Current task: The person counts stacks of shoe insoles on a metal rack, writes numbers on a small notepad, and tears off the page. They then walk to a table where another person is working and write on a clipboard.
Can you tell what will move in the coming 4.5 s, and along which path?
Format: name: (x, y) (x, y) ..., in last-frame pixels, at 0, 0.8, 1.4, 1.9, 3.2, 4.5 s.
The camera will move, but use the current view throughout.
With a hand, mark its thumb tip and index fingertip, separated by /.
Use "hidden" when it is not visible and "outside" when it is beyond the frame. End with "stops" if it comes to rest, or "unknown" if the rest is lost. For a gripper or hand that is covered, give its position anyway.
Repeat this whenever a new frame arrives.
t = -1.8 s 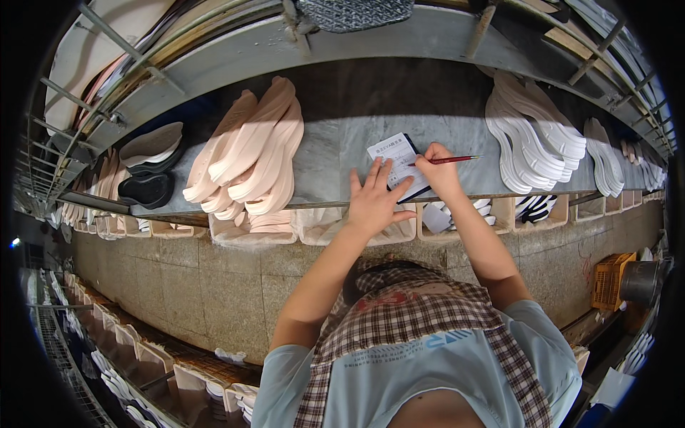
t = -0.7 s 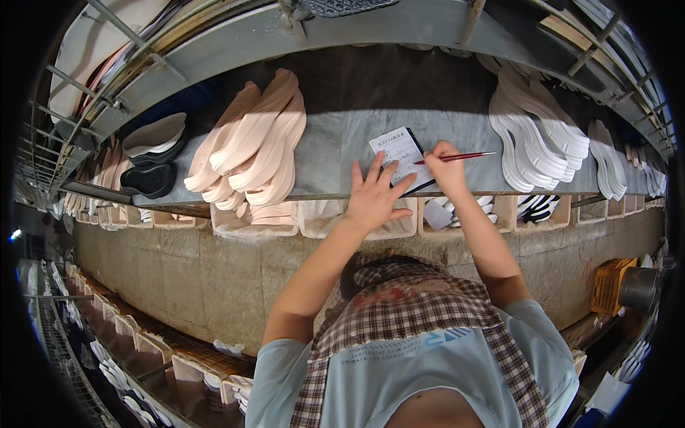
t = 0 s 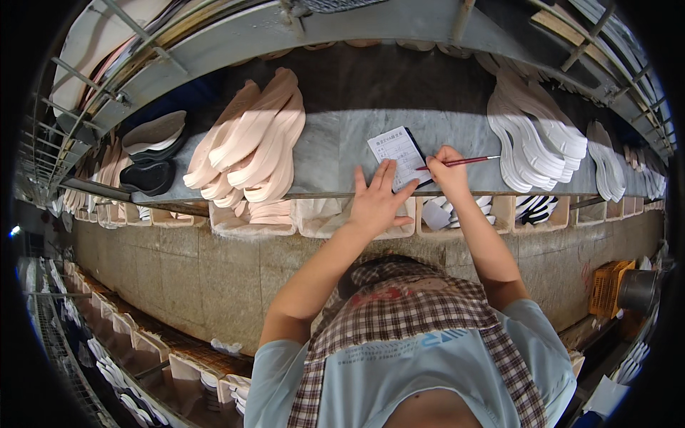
red pen: (458, 163) (456, 166) (472, 166) (443, 187) (464, 154) (481, 172)
dark blue carbon paper: (415, 144) (415, 144) (415, 144) (416, 174) (417, 163) (446, 141)
left hand: (408, 221)/(415, 181) (408, 221)/(418, 184) (408, 209)/(405, 173) (396, 185)/(394, 167) (386, 174)/(396, 156) (373, 171)/(372, 171)
right hand: (425, 162)/(436, 168) (428, 167)/(439, 172) (452, 147)/(449, 159) (427, 181)/(432, 167) (430, 149)/(441, 149) (469, 153)/(474, 150)

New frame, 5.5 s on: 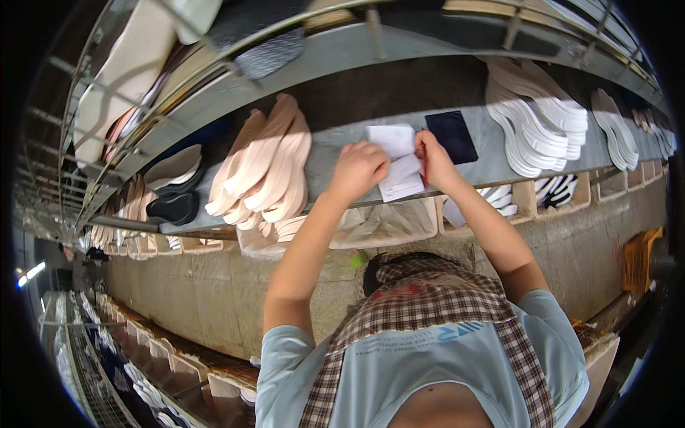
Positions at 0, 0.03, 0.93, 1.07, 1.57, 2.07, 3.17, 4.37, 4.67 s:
red pen: (425, 166) (426, 170) (427, 163) (427, 167) (462, 160) (486, 153) (425, 210) (225, 339) (189, 328)
thin white notepad: (399, 177) (399, 177) (411, 155) (410, 155) (448, 147) hidden (399, 196) (230, 329) (192, 340)
dark blue carbon paper: (452, 137) (452, 137) (452, 137) (452, 137) (452, 137) (452, 137) (452, 137) (208, 325) (182, 332)
single white paper slip: (390, 140) (392, 143) (358, 277) (336, 287) (248, 286) (280, 231) (271, 237) stops
left hand: (385, 173)/(383, 159) (388, 170)/(381, 149) (379, 243)/(379, 237) (345, 271)/(343, 263) (258, 289)/(260, 290) (282, 236)/(283, 230) (395, 193)/(407, 190) (226, 331)/(228, 324) (196, 333)/(195, 326)
right hand: (411, 160)/(417, 148) (410, 159)/(417, 148) (422, 151)/(425, 138) (421, 154)/(425, 143) (449, 143)/(454, 134) (477, 136)/(481, 120) (417, 208)/(412, 189) (224, 337)/(216, 338) (192, 334)/(183, 329)

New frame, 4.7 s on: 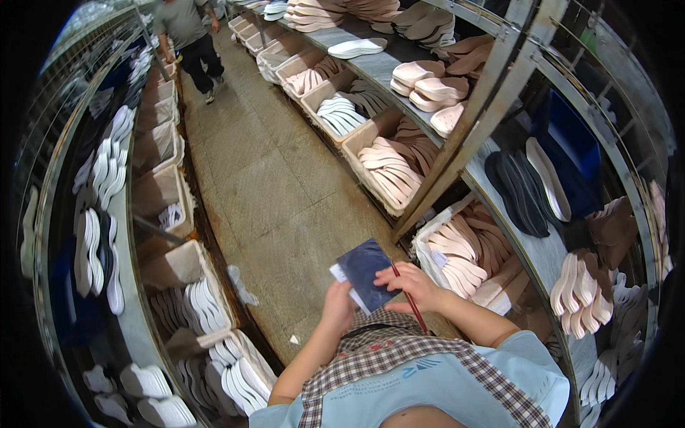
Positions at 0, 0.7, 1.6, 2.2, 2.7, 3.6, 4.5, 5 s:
red pen: (409, 297) (391, 119) (375, 68) (376, 68) (406, 86) (377, 75) stops
thin white notepad: (347, 285) (335, 79) (355, 42) (359, 40) (361, 52) (363, 38) (353, 34) (353, 34)
dark blue carbon paper: (369, 275) (362, 108) (369, 60) (383, 56) (397, 72) (365, 69) (356, 66) (356, 66)
left hand: (352, 279)/(359, 269) (332, 94)/(334, 91) (333, 56)/(345, 50) (358, 70)/(361, 68) (367, 76)/(367, 78) (365, 55)/(367, 58) (305, 85)/(307, 90) (318, 113)/(323, 118)
right hand: (388, 299)/(393, 285) (368, 114)/(380, 106) (372, 65)/(381, 63) (387, 64)/(392, 62) (407, 82)/(409, 79) (374, 73)/(381, 73) (378, 68)/(380, 69) (380, 65)/(379, 68)

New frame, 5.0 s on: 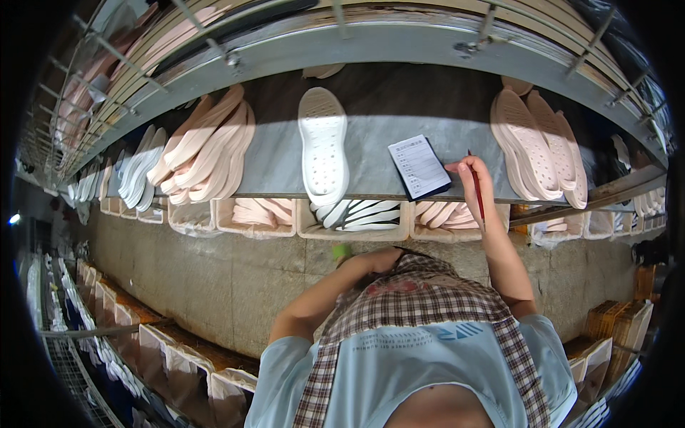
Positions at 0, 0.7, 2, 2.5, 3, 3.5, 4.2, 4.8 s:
red pen: (477, 192) (488, 181) (484, 208) (493, 204) (479, 198) (489, 187) (500, 196) (476, 174)
bundle of creased white forms: hidden hidden (413, 198) (426, 214) (418, 210) (407, 229) (399, 261) hidden
left hand: (398, 264)/(403, 259) (396, 264)/(400, 261) (389, 224)/(393, 216) (404, 242)/(404, 207) (394, 216)/(384, 185) (386, 235)/(393, 227) (389, 268)/(390, 265) (399, 255)/(400, 250)
right hand: (464, 163)/(460, 165) (468, 155)/(468, 157) (453, 180)/(439, 180) (448, 197)/(442, 181) (440, 201)/(437, 177) (453, 180)/(450, 166) (474, 174)/(471, 172) (460, 157)/(457, 154)

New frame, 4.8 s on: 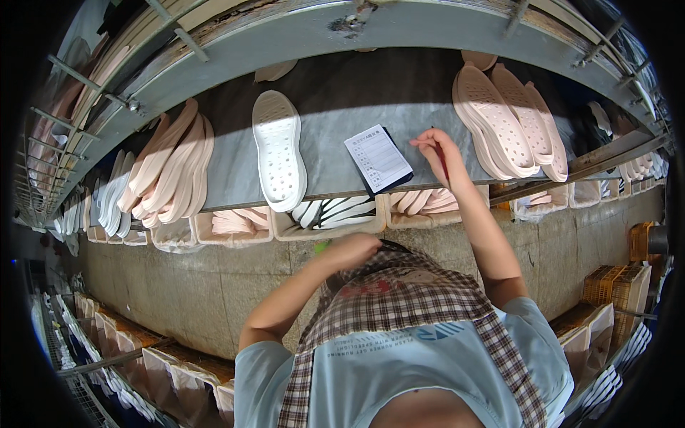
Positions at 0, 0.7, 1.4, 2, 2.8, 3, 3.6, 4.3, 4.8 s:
red pen: (442, 158) (413, 148) (417, 147) (425, 137) (426, 139) (427, 137) (438, 134) (430, 142) (428, 139)
left hand: (373, 250)/(373, 245) (357, 159)/(346, 134) (367, 163)/(359, 143) (391, 178)/(391, 159) (391, 178)/(392, 158) unknown
right hand: (423, 142)/(419, 139) (401, 141)/(397, 130) (399, 132)/(399, 127) (394, 137)/(406, 142) (398, 136)/(407, 142) (399, 137)/(407, 141) (416, 119)/(421, 134) (394, 139)/(405, 145) (396, 132)/(408, 147)

